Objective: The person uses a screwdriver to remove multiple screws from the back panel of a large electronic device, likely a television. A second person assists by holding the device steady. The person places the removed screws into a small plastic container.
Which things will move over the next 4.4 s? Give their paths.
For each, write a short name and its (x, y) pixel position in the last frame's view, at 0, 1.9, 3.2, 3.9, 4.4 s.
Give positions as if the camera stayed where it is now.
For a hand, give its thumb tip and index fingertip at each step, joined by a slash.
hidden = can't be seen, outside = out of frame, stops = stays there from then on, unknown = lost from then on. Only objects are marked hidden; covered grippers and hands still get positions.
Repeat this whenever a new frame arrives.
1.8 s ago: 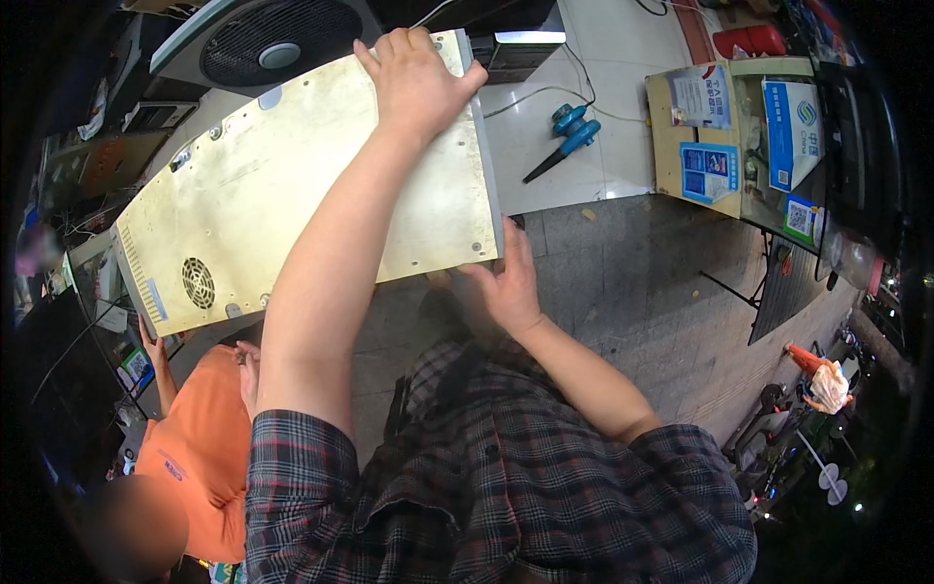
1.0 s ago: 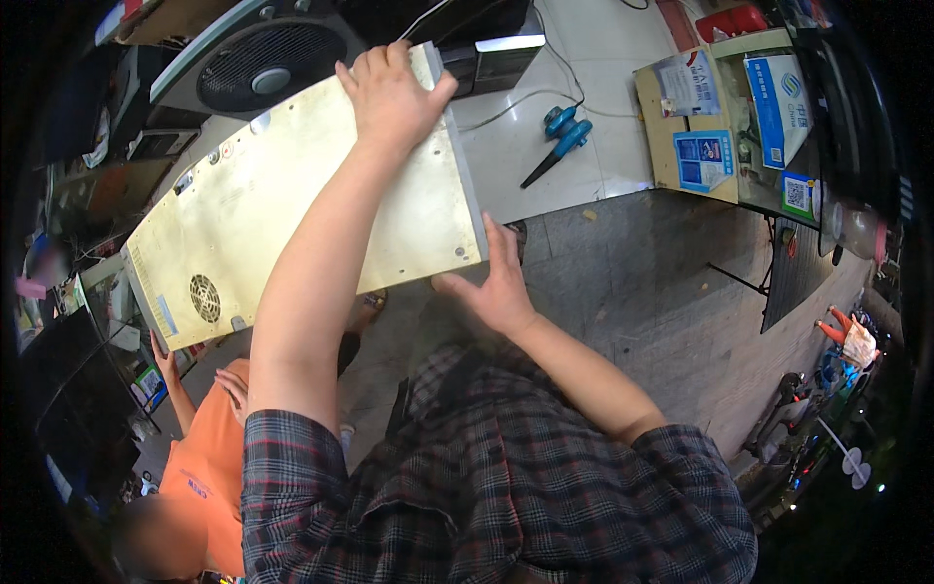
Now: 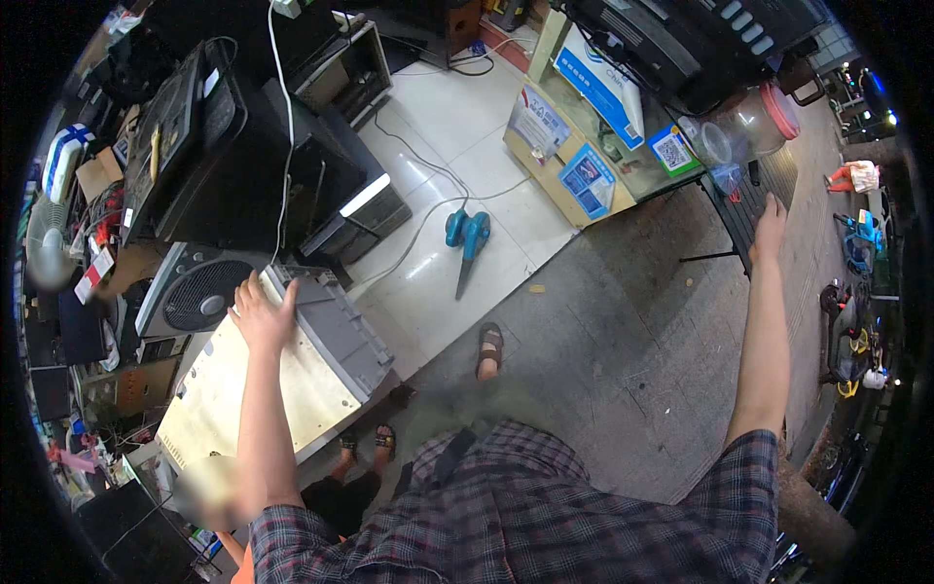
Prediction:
long screwdriver with black and orange handle: hidden (771, 349) (801, 154) (802, 161) (839, 247)
small metal screw: hidden hidden hidden (759, 108) (750, 129)
left hand: (292, 285)/(248, 274) (462, 402)/(448, 398) (441, 335)/(431, 335) (556, 248)/(553, 252) (716, 129)/(717, 143)
right hand: (766, 192)/(763, 192) (801, 376)/(794, 356) (838, 201)/(838, 182) (861, 209)/(839, 188) (896, 325)/(888, 268)

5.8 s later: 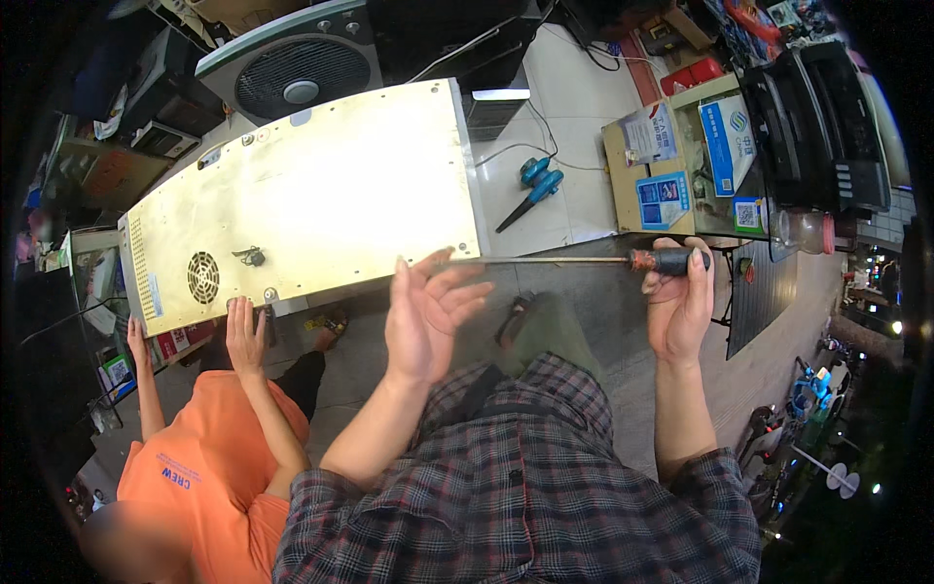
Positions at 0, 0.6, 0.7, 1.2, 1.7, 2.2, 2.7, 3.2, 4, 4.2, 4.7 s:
long screwdriver with black and orange handle: (633, 260) (633, 105) (618, 93) (547, 41) (525, 41) (489, 22) (448, 8) (438, 7) outside stops
small metal screw: hidden (466, 67) (455, 67) (432, 49) (417, 51) (409, 37) (386, 43) (380, 44) (385, 18) (391, 27) (394, 20)
left hand: (400, 261)/(452, 252) (462, 130)/(407, 80) (456, 132)/(405, 85) (459, 130)/(416, 87) (462, 128)/(416, 87) (465, 126)/(418, 88) (452, 110)/(416, 89) (451, 108)/(414, 90) (459, 117)/(413, 89) stops
right hand: (705, 254)/(689, 238) (705, 118)/(702, 103) (693, 100)/(689, 86) (615, 29)/(627, 6) (587, 31)/(603, 5) (545, 19)/outside outside outside outside outside outside

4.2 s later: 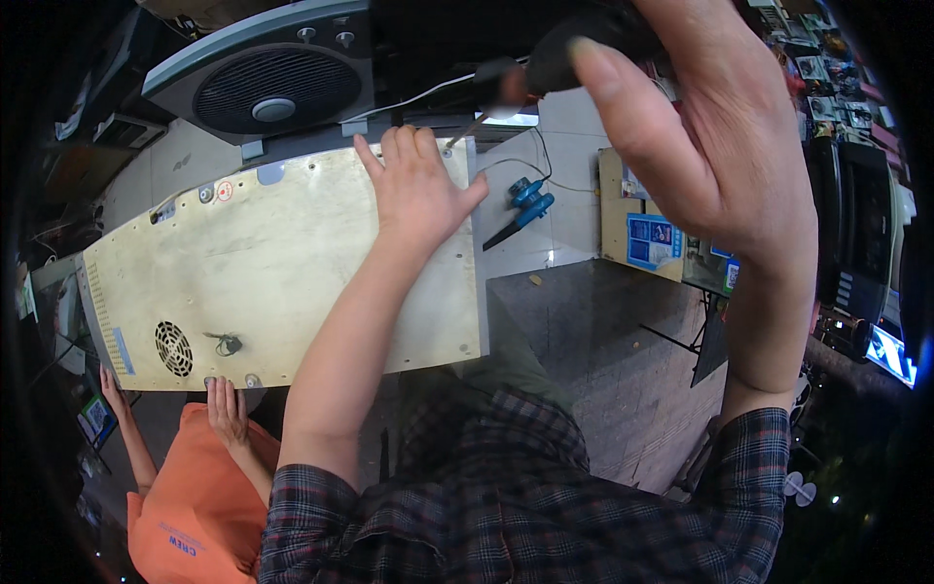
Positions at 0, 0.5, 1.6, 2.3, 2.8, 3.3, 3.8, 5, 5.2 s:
long screwdriver with black and orange handle: (505, 88) (524, 93) (556, 98) (539, 80) (563, 80) (553, 83) (525, 94) (550, 117) (544, 107)
small metal screw: (448, 146) (462, 152) (470, 156) (478, 159) (490, 162) (498, 170) (496, 170) (508, 188) (508, 186)
right hand: (589, 39)/outside (564, 7)/outside (559, 52)/outside (539, 85)/outside (555, 65)/outside (569, 60)/outside (559, 69)/outside (561, 75)/outside (558, 61)/outside

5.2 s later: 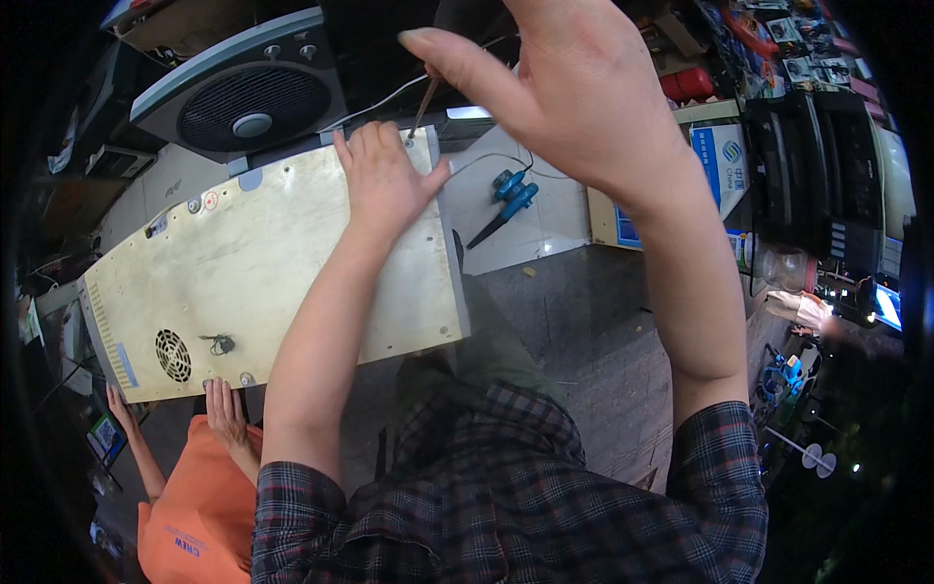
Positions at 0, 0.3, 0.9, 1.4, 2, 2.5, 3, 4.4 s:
long screwdriver with black and orange handle: (438, 70) (426, 85) (415, 75) (677, 245) (737, 360) (803, 340) (802, 323) (728, 349)
small metal screw: (410, 139) (409, 141) (405, 155) (409, 163) stops
right hand: (446, 30)/outside (424, 37)/outside (423, 13)/outside (777, 289)/(873, 208) (738, 378)/(759, 365) (801, 364)/(819, 366) (801, 341)/(818, 343) (761, 372)/(776, 344)

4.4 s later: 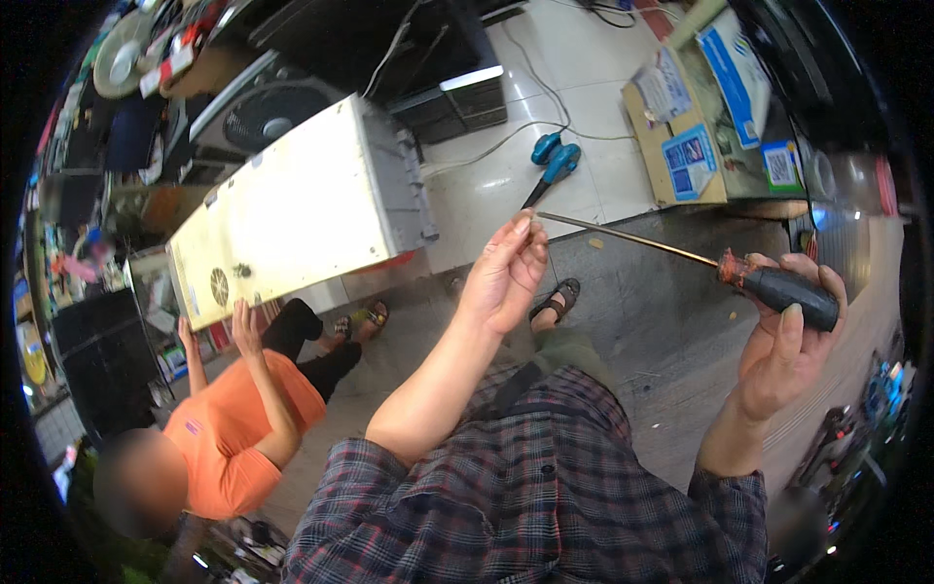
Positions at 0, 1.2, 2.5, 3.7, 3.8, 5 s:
long screwdriver with black and orange handle: (725, 267) (313, 277) (472, 206) (318, 255) (315, 256) (283, 299)
small metal screw: (536, 213) (382, 266) (440, 224) (398, 241) stops
left hand: (517, 226)/(527, 216) (375, 301)/(369, 280) (414, 243)/(351, 244) (421, 246)/(363, 239) stops
right hand: (793, 312)/(824, 261) (313, 349)/(305, 215) (516, 225)/(566, 64) (336, 269)/(293, 197) (333, 270)/(289, 198) (326, 331)/(250, 293)

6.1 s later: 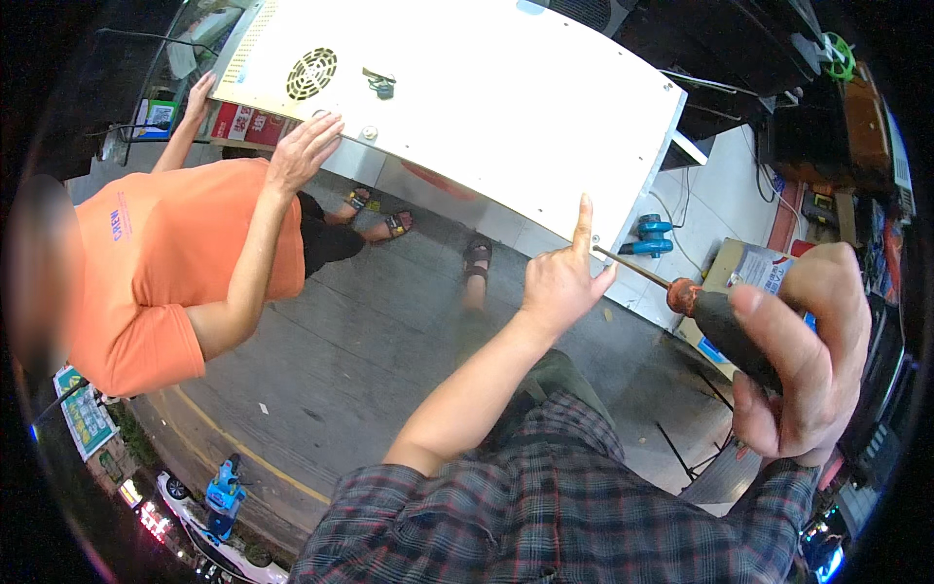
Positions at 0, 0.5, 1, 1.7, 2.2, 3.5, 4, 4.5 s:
long screwdriver with black and orange handle: (680, 295) (682, 291) (694, 283) (688, 293) (731, 294) (632, 300) (621, 272) hidden
left hand: (609, 270)/(574, 194) (610, 270)/(575, 198) (609, 266)/(574, 197) (608, 266)/(571, 196) (610, 265)/(572, 197) (554, 222)/(552, 238) (551, 216)/(551, 240) (545, 212)/(541, 232)
right hand: (708, 404)/(745, 309) (702, 398)/(746, 300) (707, 364)/(751, 258) (696, 362)/(746, 255) (777, 350)/(828, 265) (604, 240)/(607, 262) (599, 226)/(617, 262) (598, 230)/(614, 242)

